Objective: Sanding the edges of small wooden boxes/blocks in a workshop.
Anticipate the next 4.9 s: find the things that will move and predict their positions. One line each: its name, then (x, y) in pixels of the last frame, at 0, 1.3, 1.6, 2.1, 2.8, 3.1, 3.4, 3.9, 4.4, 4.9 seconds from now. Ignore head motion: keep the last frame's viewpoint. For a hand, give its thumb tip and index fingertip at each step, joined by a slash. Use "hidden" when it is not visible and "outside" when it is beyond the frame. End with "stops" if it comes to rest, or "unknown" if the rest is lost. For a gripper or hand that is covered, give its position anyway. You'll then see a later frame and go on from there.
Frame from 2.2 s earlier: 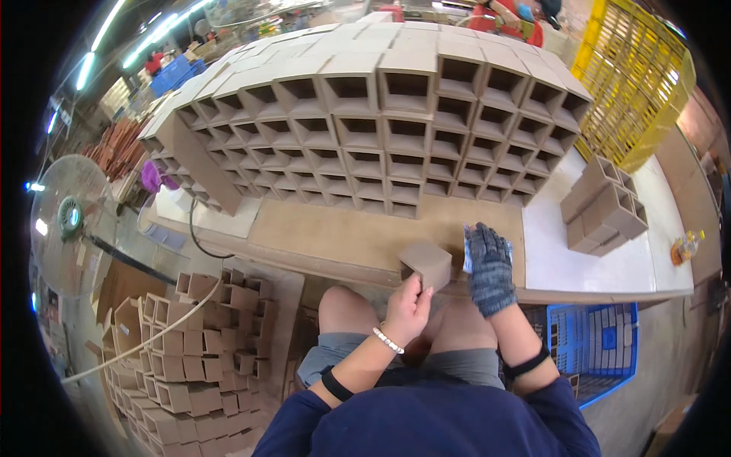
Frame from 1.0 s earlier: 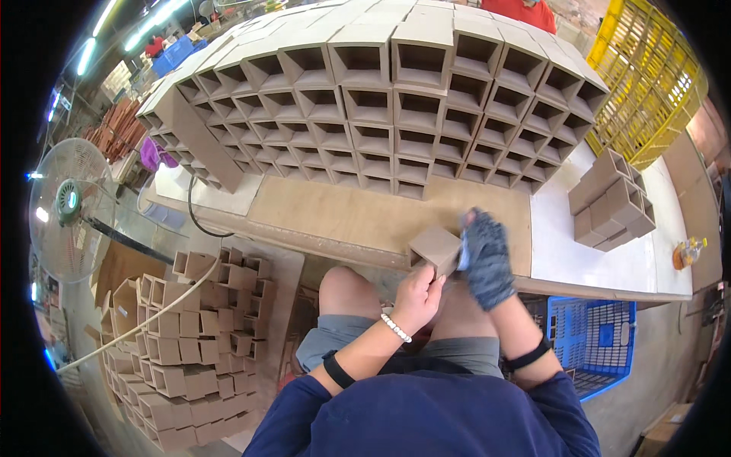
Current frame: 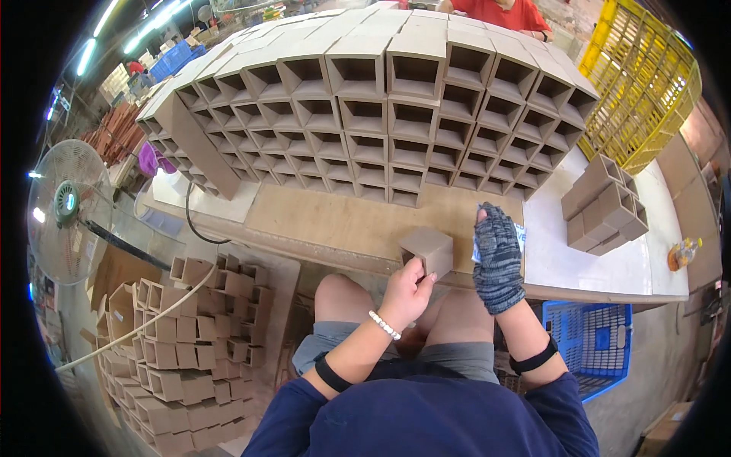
blue and white sandpaper sheet: (496, 242) (491, 243) (486, 245) (447, 271) (457, 265) (465, 260) (468, 259) (477, 243) (451, 265) (471, 246)
left hand: (433, 275)/(433, 265) (440, 282)/(431, 277) (439, 286)/(433, 274) (437, 287)/(434, 273) (436, 285)/(432, 267) (439, 287)/(433, 266) (438, 289)/(432, 265) (434, 282)/(433, 257) (435, 287)/(431, 261) (436, 290)/(432, 265)
right hand: (470, 245)/(469, 216) (466, 251)/(464, 233) (463, 249)/(463, 225) (438, 275)/(429, 249) (446, 268)/(436, 245) (451, 262)/(445, 246) (449, 269)/(445, 245) (459, 246)/(456, 224) (443, 267)/(438, 235) (460, 254)/(457, 230)

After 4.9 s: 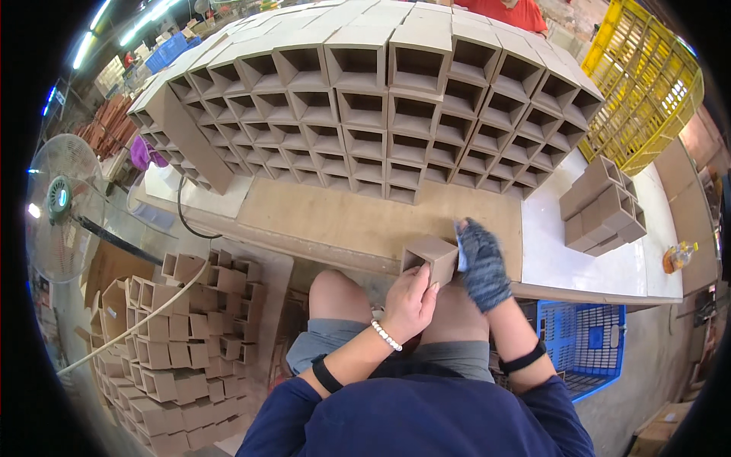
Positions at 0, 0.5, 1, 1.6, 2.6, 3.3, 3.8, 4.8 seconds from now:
small brown wooden box: (431, 258) (428, 261) (413, 263) (426, 267) (422, 255) (420, 257) (419, 256) (415, 253)
blue and white sandpaper sheet: (468, 244) (467, 249) (449, 272) (490, 242) (479, 239) (492, 231) (470, 247) (454, 257)
left hand: (433, 289)/(428, 264) (431, 290)/(429, 266) (431, 293)/(429, 271) (433, 292)/(429, 277) (425, 287)/(425, 266) (420, 277)/(417, 255) (422, 291)/(421, 268) (415, 286)/(416, 266)
right hand: (456, 252)/(454, 228) (459, 258)/(457, 233) (448, 270)/(440, 246) (489, 250)/(484, 224) (470, 246)/(464, 226) (490, 242)/(484, 208) (452, 252)/(448, 223) (453, 257)/(443, 229)

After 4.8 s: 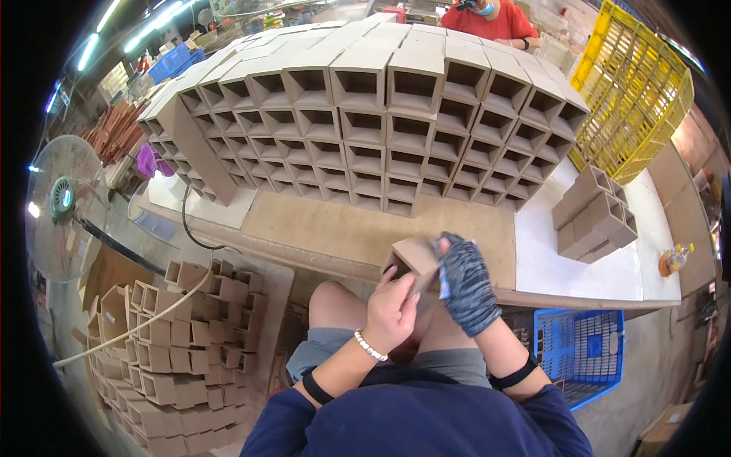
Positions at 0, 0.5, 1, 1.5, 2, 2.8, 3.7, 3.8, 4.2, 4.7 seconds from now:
small brown wooden box: (413, 263) (406, 289) (413, 298) (415, 296) (405, 294) (412, 286) (406, 299) (417, 301) (417, 301) (416, 277)
blue and white sandpaper sheet: (451, 267) (442, 293) (448, 275) (465, 266) (440, 284) (453, 277) (433, 302) (464, 260) (466, 260) (474, 261)
left hand: (414, 295)/(415, 275) (394, 271)/(404, 268) (396, 276)/(407, 280) (390, 274)/(399, 279) (388, 272)/(400, 276) (399, 277)/(416, 270) (398, 276)/(410, 279) (400, 277)/(414, 277) (396, 280)/(413, 278) (406, 306)/(417, 272)
right hand: (451, 267)/(440, 240) (440, 299)/(424, 282) (436, 293)/(424, 274) (444, 282)/(436, 259) (435, 282)/(422, 255) (440, 289)/(427, 263) (430, 311)/(415, 290) (443, 284)/(434, 259) (450, 276)/(437, 250) (478, 278)/(470, 240)

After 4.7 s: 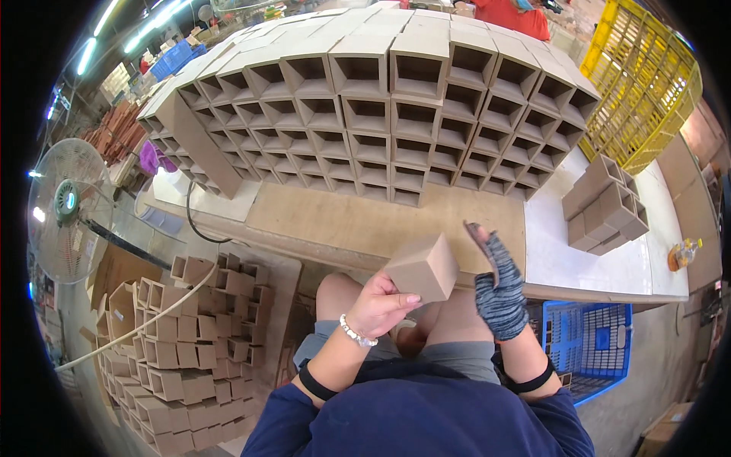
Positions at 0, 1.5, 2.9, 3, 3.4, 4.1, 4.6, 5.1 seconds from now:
small brown wooden box: (424, 268) (422, 286) (409, 271) (409, 288) (415, 284) (414, 288) (419, 286) (402, 279)
blue and white sandpaper sheet: (483, 251) (469, 252) (429, 293) (445, 268) (457, 257) (454, 267) (479, 250) (447, 281)
left hand: (413, 298)/(425, 263) (393, 272)/(421, 268) (387, 264)/(410, 263) (389, 265)/(408, 263) (394, 273)/(409, 267) (393, 265)/(414, 264) (386, 267)/(412, 261) (389, 277)/(402, 272)
right hand: (487, 270)/(479, 230) (455, 271)/(444, 246) (426, 306)/(406, 283) (442, 276)/(427, 255) (446, 265)/(433, 241) (448, 278)/(434, 259) (465, 259)/(454, 235) (448, 288)/(434, 263)

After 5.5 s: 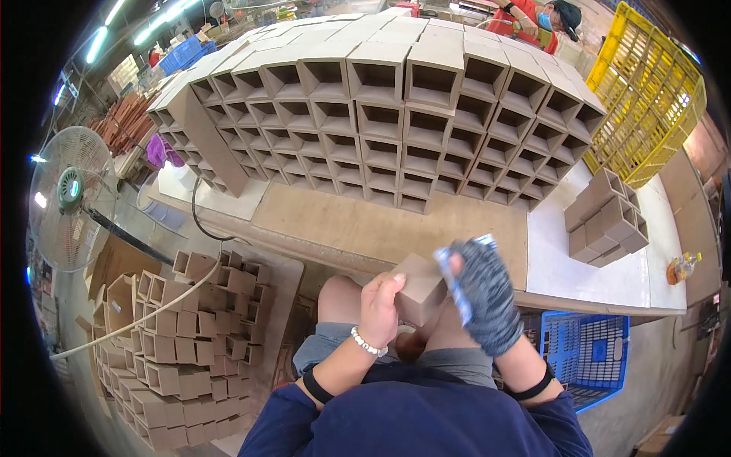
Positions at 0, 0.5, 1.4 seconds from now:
blue and white sandpaper sheet: (465, 273) (492, 263) (459, 293)
left hand: (397, 277)/(410, 279) (390, 265)/(425, 264) (391, 264)/(424, 259)
right hand: (460, 281)/(454, 251) (488, 270)/(482, 242) (442, 317)/(433, 294)

